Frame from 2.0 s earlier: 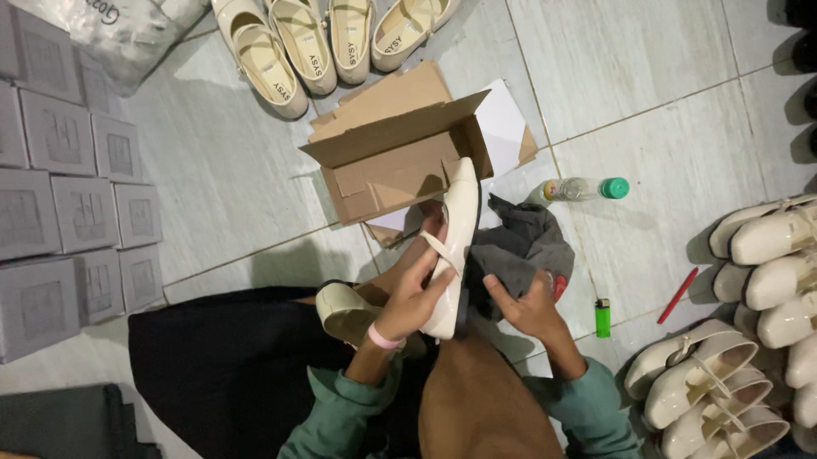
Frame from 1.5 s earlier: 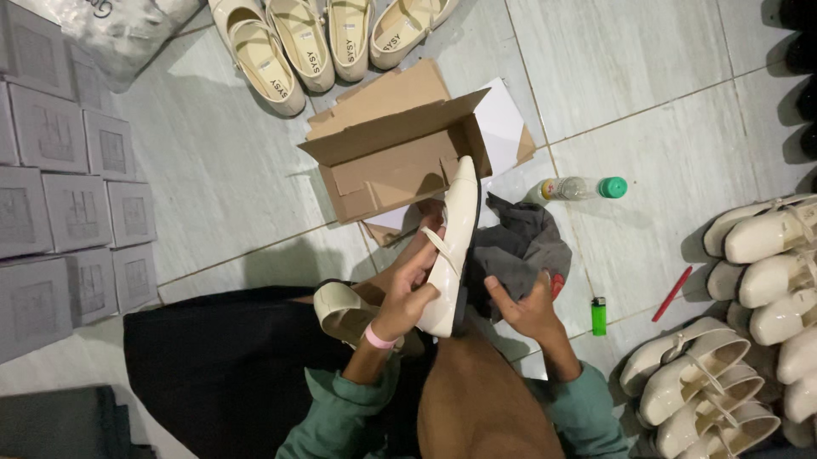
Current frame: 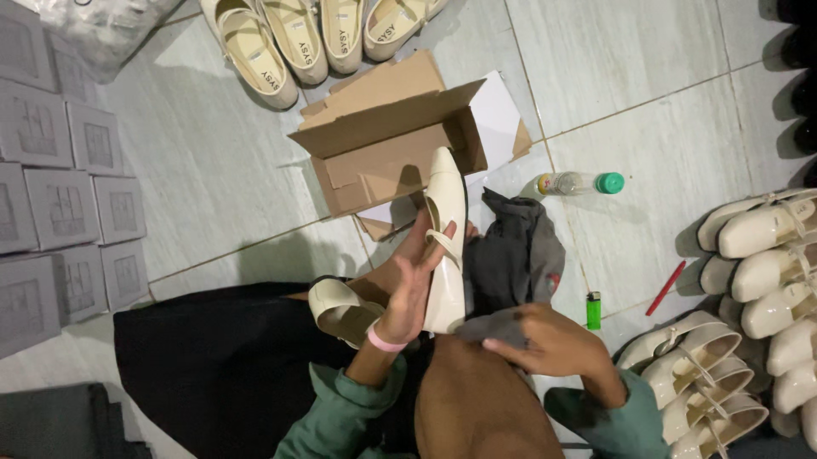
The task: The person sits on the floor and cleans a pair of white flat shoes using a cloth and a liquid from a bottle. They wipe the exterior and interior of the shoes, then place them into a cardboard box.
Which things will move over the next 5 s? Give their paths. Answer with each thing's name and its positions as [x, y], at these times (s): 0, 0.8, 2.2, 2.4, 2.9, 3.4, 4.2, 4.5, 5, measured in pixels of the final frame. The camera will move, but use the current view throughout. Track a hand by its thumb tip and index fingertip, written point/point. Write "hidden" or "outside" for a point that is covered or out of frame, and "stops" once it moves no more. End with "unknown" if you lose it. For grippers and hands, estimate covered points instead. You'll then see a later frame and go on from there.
white flat shoe with strap: [446, 242] [447, 242] [450, 240] [452, 241] [451, 239] [451, 220] [473, 245] [472, 260] [459, 253]
dark grey cloth: [513, 261] [515, 254] [528, 244] [530, 244] [533, 243] [540, 243] [544, 253] [530, 249] [523, 240]
clear plastic bottle with green cap: [580, 184] [580, 184] [580, 184] [574, 183] [601, 196] [632, 200] [586, 170] stops
left hand: [397, 260]/[438, 217] [422, 267]/[429, 215] [428, 277]/[443, 258] [432, 285]/[443, 247] [411, 306]/[449, 269] [379, 319]/[453, 266] [417, 301]/[460, 265] [442, 280]/[469, 256] [406, 262]/[442, 236]
right hand: [493, 341]/[492, 330] [502, 289]/[506, 274] [577, 188]/[618, 176] [575, 186]/[605, 179] [640, 197]/[629, 201] [658, 212]/[638, 206] [567, 231]/[575, 223] [505, 266]/[510, 248] [485, 275]/[500, 258]

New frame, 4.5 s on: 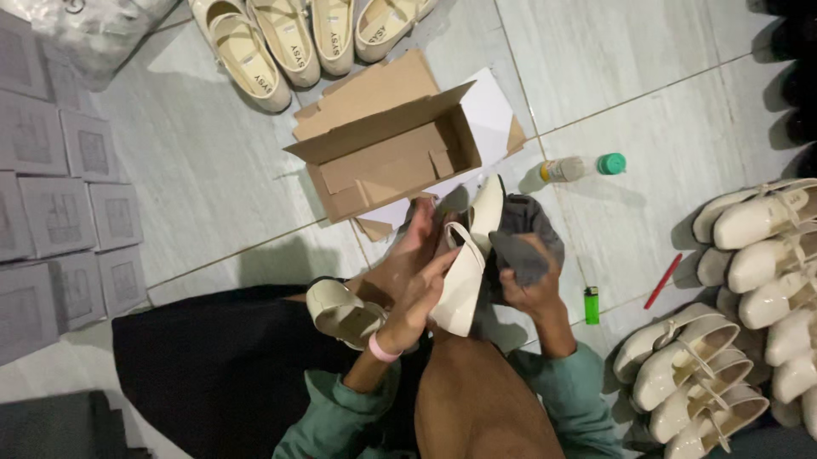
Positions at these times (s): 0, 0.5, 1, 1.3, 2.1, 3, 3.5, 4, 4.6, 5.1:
white flat shoe with strap: [467, 258] [454, 251] [447, 239] [449, 238] [456, 238] [459, 233] stops
dark grey cloth: [525, 245] [518, 237] [512, 237] [515, 231] [516, 238] stops
left hand: [437, 279]/[464, 254] [401, 262]/[437, 235] [395, 250]/[433, 225] [396, 257]/[434, 231] [388, 249]/[433, 225] [390, 253]/[433, 233] [393, 257]/[435, 237] [390, 254]/[435, 238] [402, 262]/[442, 249] [418, 278]/[439, 273]
right hand: [500, 263]/[505, 245] [481, 273]/[495, 255] [467, 268]/[480, 254] [472, 247]/[486, 238] [477, 298]/[492, 287] [480, 308]/[490, 298] [473, 296]/[495, 288] [467, 302]/[477, 290] [465, 278]/[478, 268] [453, 307]/[474, 290]

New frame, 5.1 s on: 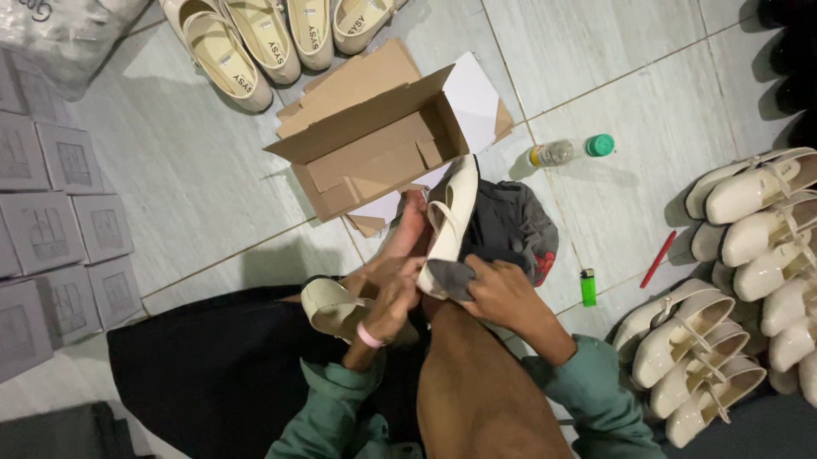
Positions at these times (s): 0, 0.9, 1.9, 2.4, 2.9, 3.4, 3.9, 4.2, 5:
white flat shoe with strap: [449, 223] [440, 222] [397, 215] [393, 211] [394, 242] [425, 265] [437, 244] [431, 260] [424, 252]
dark grey cloth: [507, 229] [516, 234] [511, 237] [524, 233] [522, 228] [524, 226] [527, 223] [526, 225] [505, 235]
clear plastic bottle with green cap: [571, 150] [571, 150] [571, 150] [571, 150] [575, 150] [575, 163] [604, 168] [584, 158] [569, 150]
left hand: [413, 273]/[435, 267] [401, 242]/[405, 194] [354, 238]/[353, 214] [344, 236]/[330, 217] [389, 202]/[369, 170] [424, 250]/[423, 204] [432, 254]/[431, 202] [434, 229]/[432, 190] [426, 216]/[424, 179]
right hand: [450, 301]/[470, 283] [454, 250]/[463, 241] [410, 251]/[423, 235] [565, 176]/[616, 172] [576, 145]/[600, 148] [598, 156]/[599, 157] [628, 185]/[610, 167] [601, 151]/[612, 154] [451, 258]/[464, 249]

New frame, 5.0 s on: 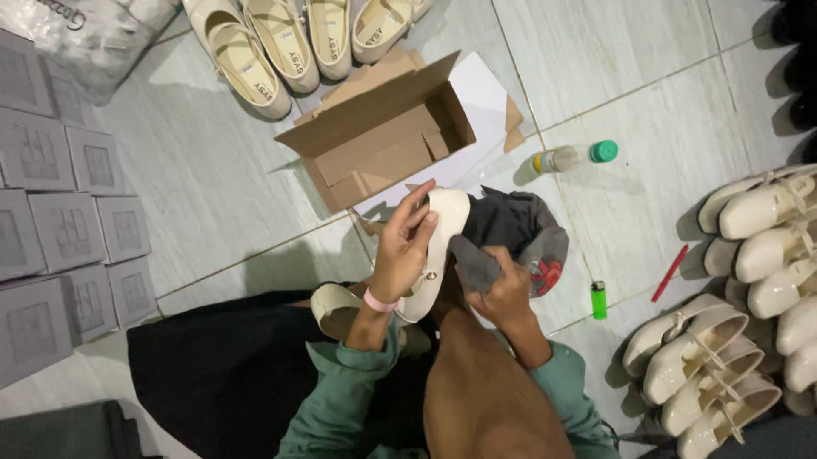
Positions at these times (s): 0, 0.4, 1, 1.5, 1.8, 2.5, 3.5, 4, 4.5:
white flat shoe with strap: [434, 252] [435, 255] [431, 243] [431, 226] [426, 224] [419, 222] [420, 224] [423, 224] [422, 233]
left hand: [436, 217]/[434, 183] [437, 224]/[435, 190] [436, 212]/[430, 174] [455, 302]/[433, 231] [428, 292]/[412, 230] [414, 290]/[402, 233] [418, 292]/[403, 234] [424, 290]/[406, 235] [392, 259]/[405, 235]
right hand: [460, 261]/[473, 252] [457, 282]/[474, 258] [451, 230]/[478, 189] [449, 218]/[451, 210] [453, 223]/[454, 207] [440, 251]/[454, 239] [437, 222]/[456, 214] [445, 235]/[457, 228] [437, 280]/[462, 272]

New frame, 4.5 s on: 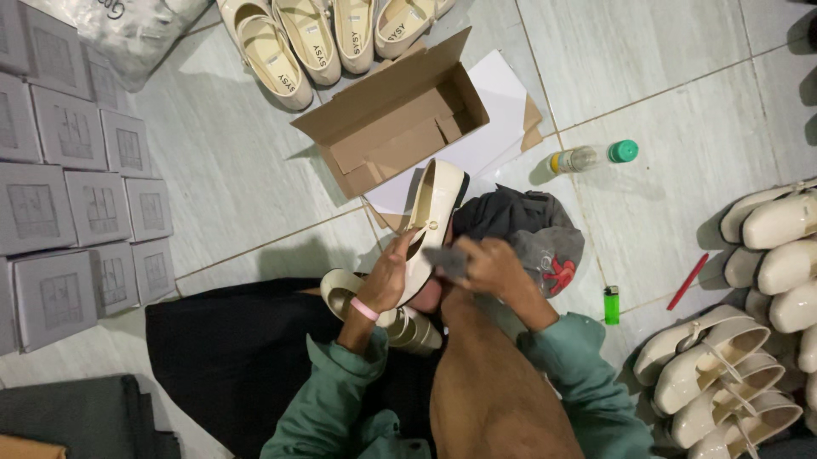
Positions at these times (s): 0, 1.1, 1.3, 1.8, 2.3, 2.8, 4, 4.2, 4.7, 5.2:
white flat shoe with strap: [430, 226] [424, 228] [422, 230] [420, 237] [421, 232] [449, 230] [455, 224] [455, 225] [453, 224] [449, 221]
dark grey cloth: [523, 233] [487, 234] [490, 239] [500, 234] [499, 234] [509, 232] [502, 230] [509, 233] [516, 234] [518, 233]
left hand: [400, 250]/[414, 227] [386, 255]/[434, 245] [376, 258]/[413, 211] [363, 255]/[413, 209] [359, 255]/[414, 210] [405, 245]/[423, 216] [457, 305]/[413, 237] [460, 304]/[413, 240] [451, 301]/[420, 236] [442, 296]/[422, 236]
right hand: [444, 273]/[468, 267] [449, 295]/[464, 275] [450, 305]/[469, 281] [487, 275]/[493, 260] [464, 306]/[496, 284] [489, 289]/[502, 278] [462, 286]/[496, 278] [473, 300]/[494, 288] [466, 293]/[479, 281] [467, 292]/[486, 281]

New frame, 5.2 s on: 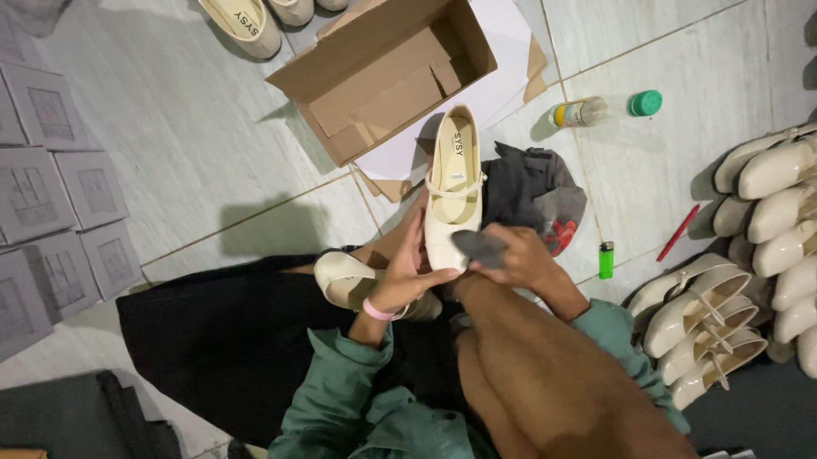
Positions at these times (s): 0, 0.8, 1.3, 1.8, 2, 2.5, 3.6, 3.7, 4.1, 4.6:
white flat shoe with strap: [454, 190] [449, 184] [450, 184] [476, 178] [494, 169] stops
dark grey cloth: [529, 201] [525, 205] [526, 192] [523, 211] [527, 209] [517, 231] [507, 218] [506, 219] [528, 226] [538, 229]
left hand: [453, 274]/[424, 207] [438, 269]/[422, 199] [445, 276]/[424, 202] [472, 255]/[457, 196] [501, 227]/[509, 217] [481, 192]/[483, 192] [429, 160]/[424, 160] [425, 156]/[418, 156] [536, 254]/[544, 229] [556, 267]/[576, 240]
right hand: [475, 265]/[494, 253] [471, 276]/[483, 255] [476, 243]/[501, 234] [550, 240]/[541, 240] [540, 237]/[543, 246] [529, 305]/[519, 285] [571, 246]/[570, 258] [572, 254]/[570, 264] [565, 291]/[543, 254] [614, 261]/[599, 232]

